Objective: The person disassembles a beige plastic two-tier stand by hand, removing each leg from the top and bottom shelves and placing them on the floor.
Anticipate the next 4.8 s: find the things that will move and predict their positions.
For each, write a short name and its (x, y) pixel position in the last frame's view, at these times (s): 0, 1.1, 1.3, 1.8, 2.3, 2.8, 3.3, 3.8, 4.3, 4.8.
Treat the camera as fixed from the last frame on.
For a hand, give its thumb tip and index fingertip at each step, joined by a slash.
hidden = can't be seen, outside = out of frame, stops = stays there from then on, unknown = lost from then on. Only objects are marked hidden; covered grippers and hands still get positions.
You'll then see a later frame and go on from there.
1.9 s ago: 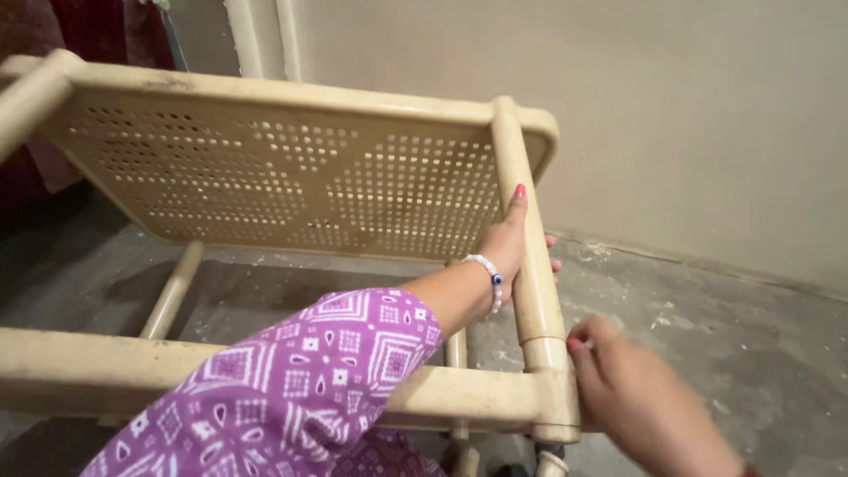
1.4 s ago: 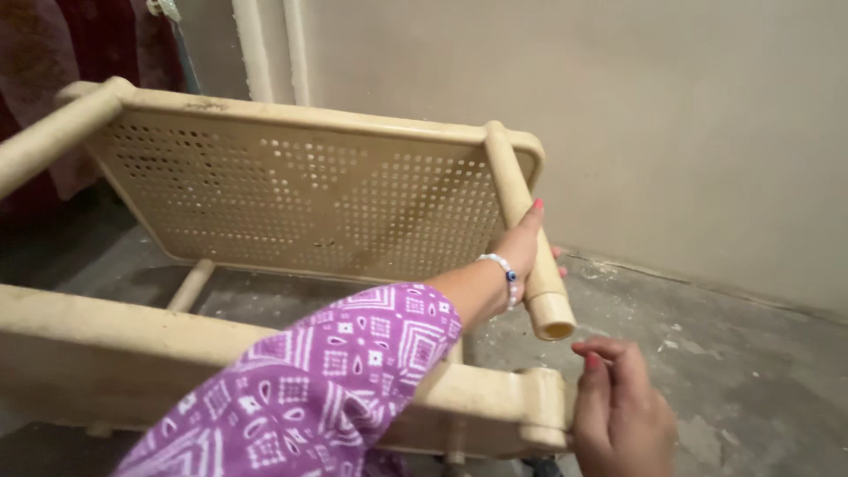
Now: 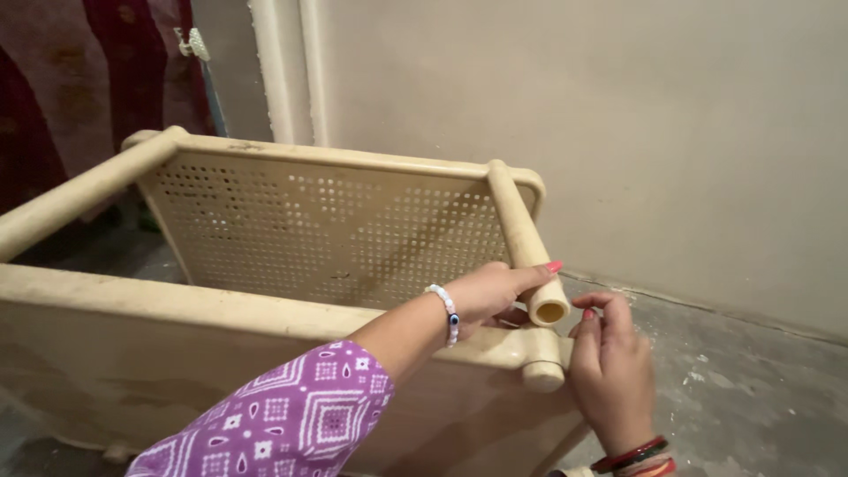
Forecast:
beige plastic two-tier stand: (305, 298) (264, 310) (255, 310) (284, 306) (304, 294) (307, 270) (307, 259) (314, 253) (327, 245) (327, 246)
beige plastic tube leg: (523, 245) (509, 269) (507, 264) (512, 252) (520, 263) (524, 251) (519, 236) (513, 231) (509, 214) (514, 223)
left hand: (549, 267)/(553, 294) (522, 348)/(500, 302) (393, 385)/(400, 346) (453, 401)/(422, 379) (461, 399)/(466, 398) (477, 179)/(481, 127) (504, 173)/(486, 147) (501, 175)/(484, 146) (483, 176)/(506, 157) (487, 177)/(502, 168)
right hand: (588, 318)/(583, 303) (481, 213)/(487, 222) (481, 213)/(485, 218) (484, 212)/(497, 209) (489, 213)/(507, 208) (501, 211)/(520, 192) (523, 170)/(509, 182) (520, 176)/(511, 189) (538, 176)/(517, 186) (541, 175)/(518, 189)

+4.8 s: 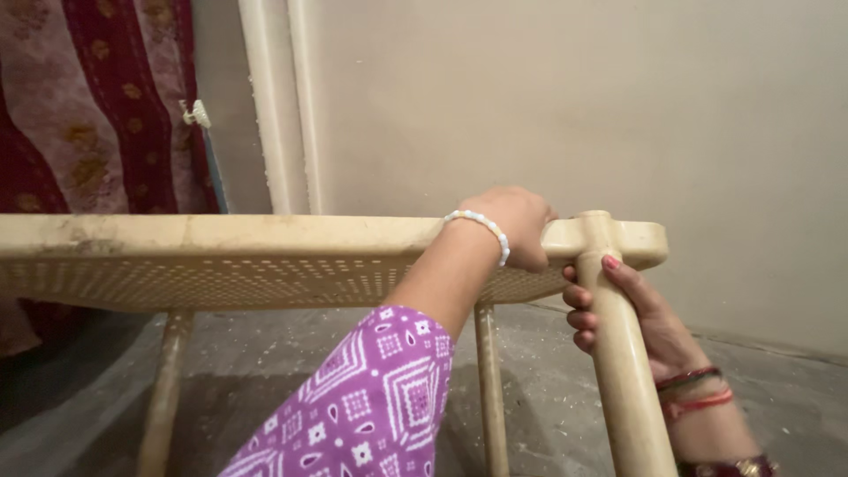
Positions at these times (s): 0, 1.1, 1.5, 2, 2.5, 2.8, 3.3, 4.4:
beige plastic two-tier stand: (311, 371) (293, 378) (300, 376) (324, 362) (326, 360) (330, 360) (324, 360) (312, 364)
beige plastic tube leg: (628, 395) (617, 415) (614, 413) (619, 385) (609, 387) (608, 384) (601, 382) (594, 376)
left hand: (527, 261)/(542, 242) (522, 261)/(544, 240) (521, 265)/(541, 243) (598, 294)/(512, 232) (639, 314)/(629, 328) (625, 320)/(624, 317) (642, 290)/(632, 305) (562, 278)/(595, 276)
right hand: (607, 261)/(569, 275) (590, 263)/(565, 281) (579, 264)/(581, 304) (654, 200)/(637, 233) (635, 203)/(639, 246) (636, 201)/(639, 244) (630, 202)/(635, 244) (616, 202)/(617, 238)

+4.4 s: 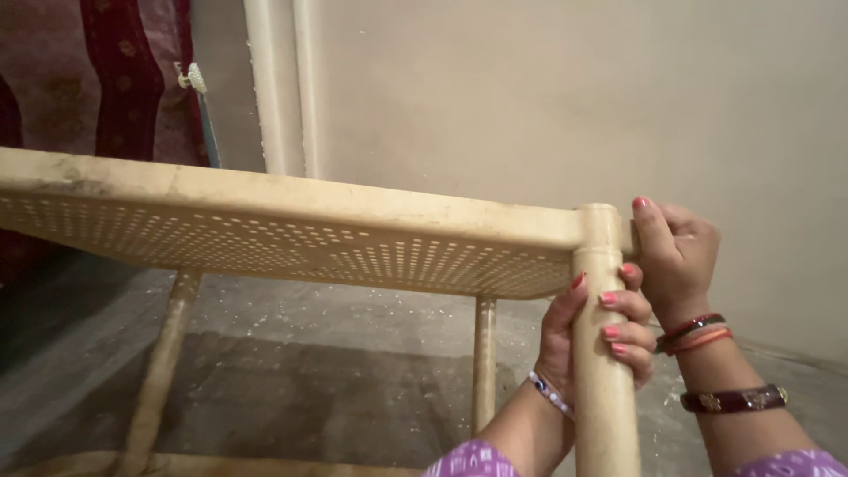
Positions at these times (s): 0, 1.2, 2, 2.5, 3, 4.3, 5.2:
beige plastic two-tier stand: (311, 338) (319, 327) (280, 360) (247, 441) (237, 438) (295, 411) (312, 463)
beige plastic tube leg: (604, 384) (613, 381) (643, 396) (643, 396) outside outside outside
left hand: (579, 277)/(614, 279) (638, 312)/(634, 301) (616, 250)/(588, 263) (668, 271)/(632, 281) (675, 282)/(632, 297) (543, 321)/(560, 279) (589, 397)/(600, 339)
right hand: (644, 202)/(640, 240) (654, 203)/(649, 240) (671, 204)/(661, 240) (749, 338)/(752, 303) (743, 375)/(633, 367) (604, 365)/(592, 362) (608, 404)/(584, 396)

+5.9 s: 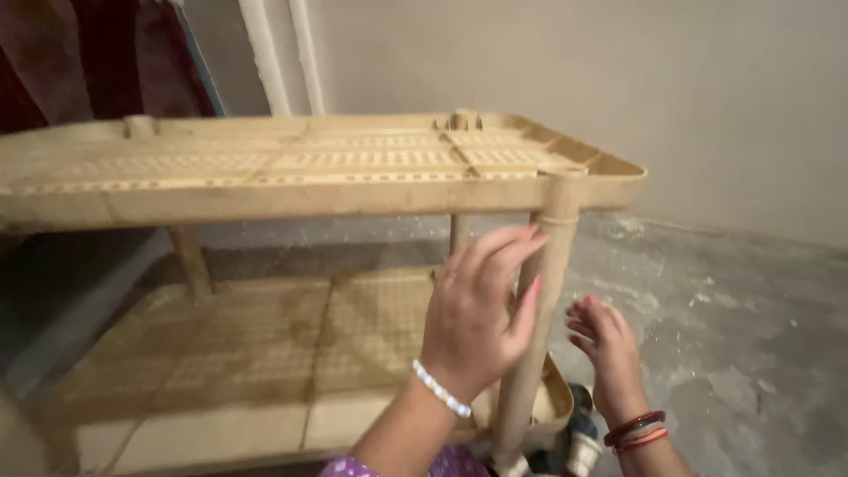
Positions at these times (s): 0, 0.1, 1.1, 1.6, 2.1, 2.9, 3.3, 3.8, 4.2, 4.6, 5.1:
beige plastic two-tier stand: (311, 258) (311, 258) (311, 258) (278, 269) (276, 272) (276, 264) (286, 255) (276, 257) (273, 258) (271, 259) (278, 261)
beige plastic tube leg: (531, 344) (531, 344) (532, 347) (534, 352) (529, 358) (527, 351) (515, 359) (519, 352) (528, 350) (515, 355) (525, 353)
left hand: (543, 281)/(535, 231) (533, 314)/(504, 264) (524, 386)/(519, 400) (547, 212)/(552, 166) (554, 199)/(587, 163) (553, 205)/(588, 167) (552, 201)/(584, 167) (553, 200)/(592, 169) (555, 205)/(591, 162) (555, 208)/(586, 172) (545, 226)/(586, 181)
right hand: (593, 305)/(575, 309) (588, 329)/(584, 329) (567, 313)/(558, 299) (546, 232)/(519, 236) (539, 244)/(522, 248) (540, 240)/(518, 237) (532, 239)/(520, 236) (552, 258)/(524, 251) (551, 258)/(528, 254) (527, 250)/(524, 229) (565, 269)/(534, 279)

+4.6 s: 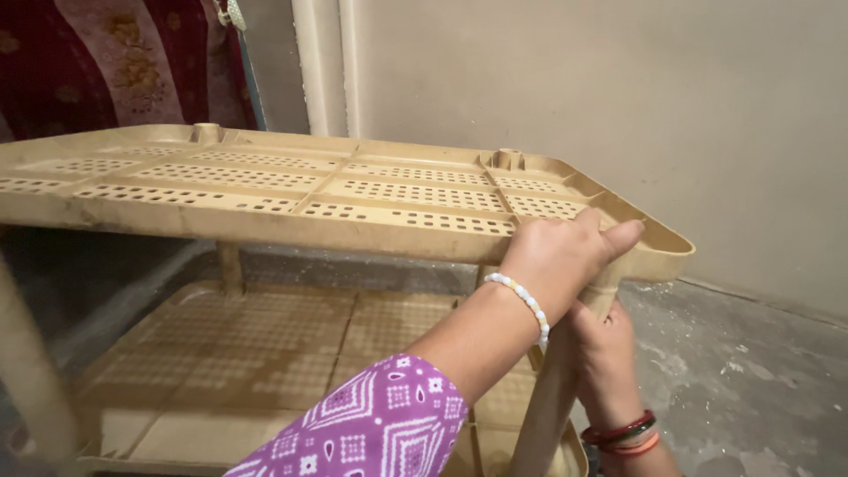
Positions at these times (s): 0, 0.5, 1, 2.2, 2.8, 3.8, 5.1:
beige plastic two-tier stand: (331, 285) (337, 289) (334, 284) (339, 288) (343, 283) (350, 286) (345, 279)
beige plastic tube leg: (554, 397) (559, 396) (557, 391) (563, 412) stops
left hand: (596, 256)/(629, 226) (586, 273)/(629, 235) (589, 260)/(623, 228) (568, 293)/(586, 264) stops
right hand: (568, 295)/(563, 273) (600, 315)/(568, 322) (584, 310)/(560, 292) (574, 322)/(558, 317) (589, 328)/(556, 319) (592, 334)/(558, 316) (597, 328)/(563, 319)

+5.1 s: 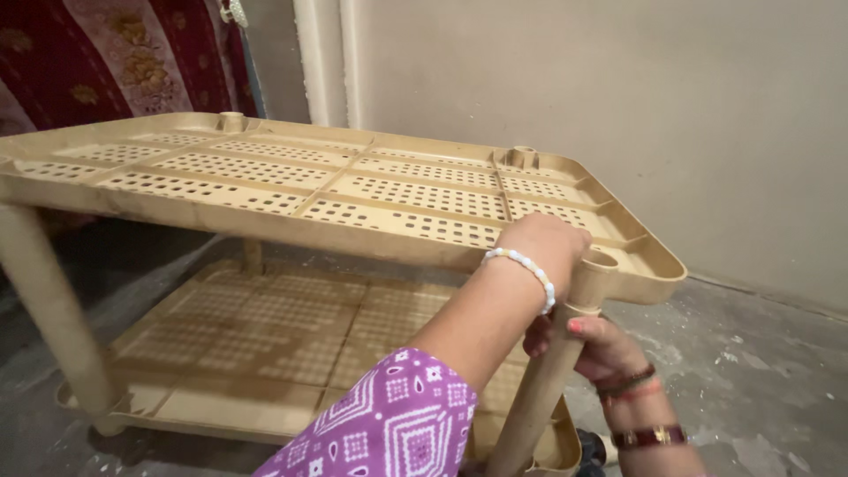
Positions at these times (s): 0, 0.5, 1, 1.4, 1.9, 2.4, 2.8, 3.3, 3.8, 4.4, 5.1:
beige plastic tube leg: (537, 401) (539, 407) (534, 411) (537, 410) (534, 409) (531, 408) (533, 410) (529, 412) (533, 426) (581, 452) (659, 436)
left hand: (551, 287)/(570, 254) (554, 279)/(569, 258) (544, 266)/(578, 233) (534, 262)/(538, 264) (532, 265)/(541, 259) (532, 264)/(535, 266) (531, 264)/(536, 266) (530, 272)/(530, 272) (534, 265)/(541, 267) (538, 268)/(577, 237) outside/(574, 463)
right hand: (574, 320)/(543, 311) (557, 320)/(542, 318) (544, 347)/(539, 324) (554, 350)/(537, 329) (532, 340)/(540, 334) (576, 324)/(545, 318) (551, 319)/(545, 313) (613, 321)/(544, 303) (545, 345)/(549, 335) (602, 374)/(618, 365) (752, 381)/(724, 369)

